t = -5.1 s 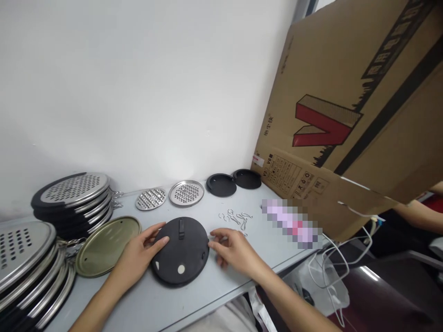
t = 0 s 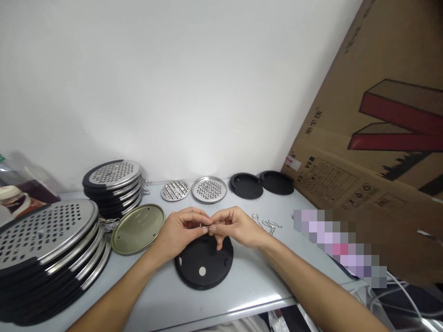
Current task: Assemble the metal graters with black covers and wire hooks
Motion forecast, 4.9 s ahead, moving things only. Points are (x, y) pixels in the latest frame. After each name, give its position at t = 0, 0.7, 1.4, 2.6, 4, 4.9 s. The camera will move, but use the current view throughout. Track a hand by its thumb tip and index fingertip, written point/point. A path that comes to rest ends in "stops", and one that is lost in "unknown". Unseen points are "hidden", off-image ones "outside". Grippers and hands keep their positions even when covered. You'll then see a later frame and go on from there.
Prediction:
wire hook: (208, 227) (208, 225) (205, 219) (205, 221) (206, 218) (208, 221)
left hand: (209, 228)/(212, 225) (206, 224)/(208, 218) (200, 218)/(208, 214) (204, 216)/(208, 213) (200, 219)/(205, 218) (209, 238)/(209, 223)
right hand: (211, 230)/(206, 229) (215, 230)/(209, 224) (206, 223)/(201, 223) (208, 224)/(208, 237) (214, 221)/(208, 220) (213, 223)/(206, 226)

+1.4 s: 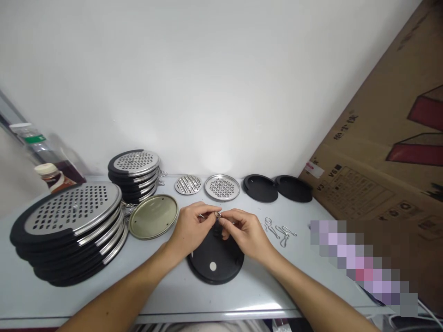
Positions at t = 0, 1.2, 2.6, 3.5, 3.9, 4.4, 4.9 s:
wire hook: (219, 215) (221, 216) (219, 214) (221, 217) (224, 217) (228, 213) (231, 224)
left hand: (215, 214)/(223, 210) (220, 212)/(223, 210) (213, 214)/(218, 214) (221, 234)/(221, 219) (220, 233)/(224, 217) (209, 295)/(222, 239) (189, 263)/(211, 243)
right hand: (221, 219)/(215, 218) (225, 220)/(223, 232) (226, 218)/(220, 217) (225, 220)/(218, 222) (229, 220)/(223, 221) (233, 216)/(225, 213) (234, 219)/(231, 222)

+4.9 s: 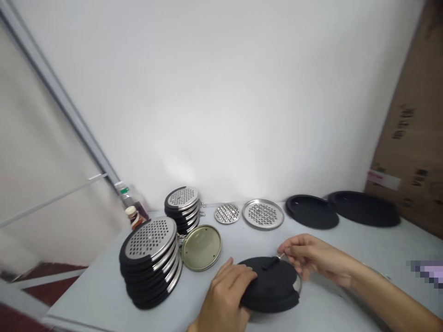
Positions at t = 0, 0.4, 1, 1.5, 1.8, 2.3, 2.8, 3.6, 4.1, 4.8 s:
round metal grater with black cover: (267, 283) (188, 218) (148, 230) stops
olive metal tray: (201, 247) (201, 247) (201, 247) (201, 247) (202, 245) (241, 253) (273, 277) stops
spiked metal insert disc: (226, 213) (226, 213) (226, 213) (226, 213) (226, 213) (226, 213) (226, 213) (229, 211) (254, 234) (271, 274)
left hand: (242, 300)/(262, 276) (174, 206)/(166, 192) (136, 224)/(134, 215) (160, 229)/(157, 218) (221, 250)/(220, 254) (257, 277)/(258, 292) (243, 240)/(248, 235) (234, 219)/(226, 209) (258, 247)/(249, 231) (272, 298)/(264, 271)
right hand: (283, 250)/(281, 253) (282, 245)/(276, 245) (277, 250)/(273, 252) (276, 250)/(274, 255) (278, 247)/(276, 251) (282, 239)/(281, 243) (289, 249)/(284, 249) stops

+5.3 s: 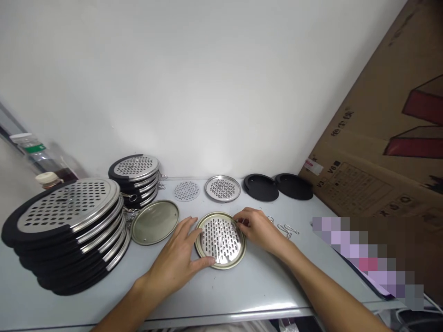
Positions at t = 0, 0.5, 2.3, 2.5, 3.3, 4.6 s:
olive metal tray: (220, 241) (220, 240) (216, 243) (216, 244) (216, 267) (216, 272)
perforated steel lid: (223, 188) (223, 188) (220, 188) (220, 188) (222, 222) (215, 243)
left hand: (211, 258)/(205, 231) (212, 258)/(205, 229) (205, 275)/(197, 251) (206, 273)/(198, 250) (208, 264)/(189, 203) (207, 276)/(210, 230)
right hand: (242, 223)/(232, 223) (241, 227)/(234, 235) (228, 201)/(225, 200) (224, 201)/(225, 204) (249, 204)/(249, 215) (232, 274)/(227, 226)

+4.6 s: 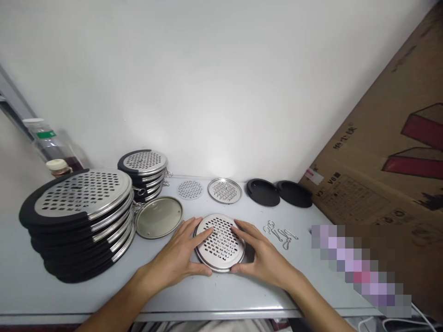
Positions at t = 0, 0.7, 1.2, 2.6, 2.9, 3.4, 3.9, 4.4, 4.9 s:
perforated steel lid: (219, 242) (219, 241) (213, 242) (226, 248) (227, 248) (226, 250) hidden hidden hidden
black round cover: (263, 192) (263, 190) (264, 202) (244, 257) (244, 256) (243, 260) (224, 245) (219, 244) (222, 247)
left hand: (210, 273)/(215, 228) (212, 271)/(215, 229) (201, 258)/(209, 230) (209, 270)/(211, 221) (211, 272)/(211, 221) (212, 283)/(209, 222) (216, 221)/(215, 212) (213, 220)/(212, 215) (213, 222)/(214, 217)
right hand: (235, 272)/(231, 226) (260, 179)/(261, 174) (280, 198)/(275, 183) (253, 277)/(250, 227) (254, 278)/(248, 228) (242, 281)/(239, 250) (249, 246)/(243, 241) (313, 228)/(304, 224) (299, 240)/(291, 234)

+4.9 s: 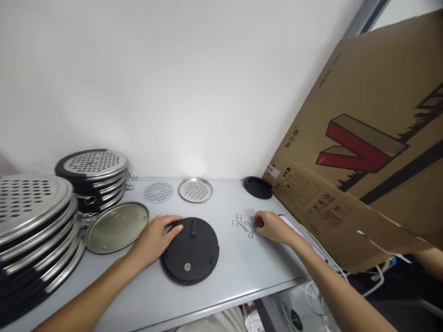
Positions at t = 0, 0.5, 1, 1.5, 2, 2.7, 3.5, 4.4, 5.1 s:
wire hook: (254, 224) (232, 193) (237, 196) (233, 196) (212, 199) (189, 219) (188, 222) (187, 224) (186, 226)
small wire ring: hidden hidden (236, 221) (231, 223) (206, 205) (186, 218) (184, 221) (184, 223) (182, 225)
left hand: (180, 225)/(183, 219) (187, 211)/(192, 207) (238, 226)/(237, 222) (236, 223)/(234, 218) (207, 210)/(208, 210) (186, 218)/(187, 217) (183, 217)/(186, 212) (187, 221)/(187, 216) (185, 222)/(189, 216)
right hand: (261, 229)/(255, 225) (232, 199)/(229, 195) (238, 199)/(235, 195) (234, 199)/(231, 194) (219, 204)/(213, 198) (193, 224)/(182, 222) (191, 226)/(187, 231) (189, 225)/(184, 233) (187, 224)/(192, 241)

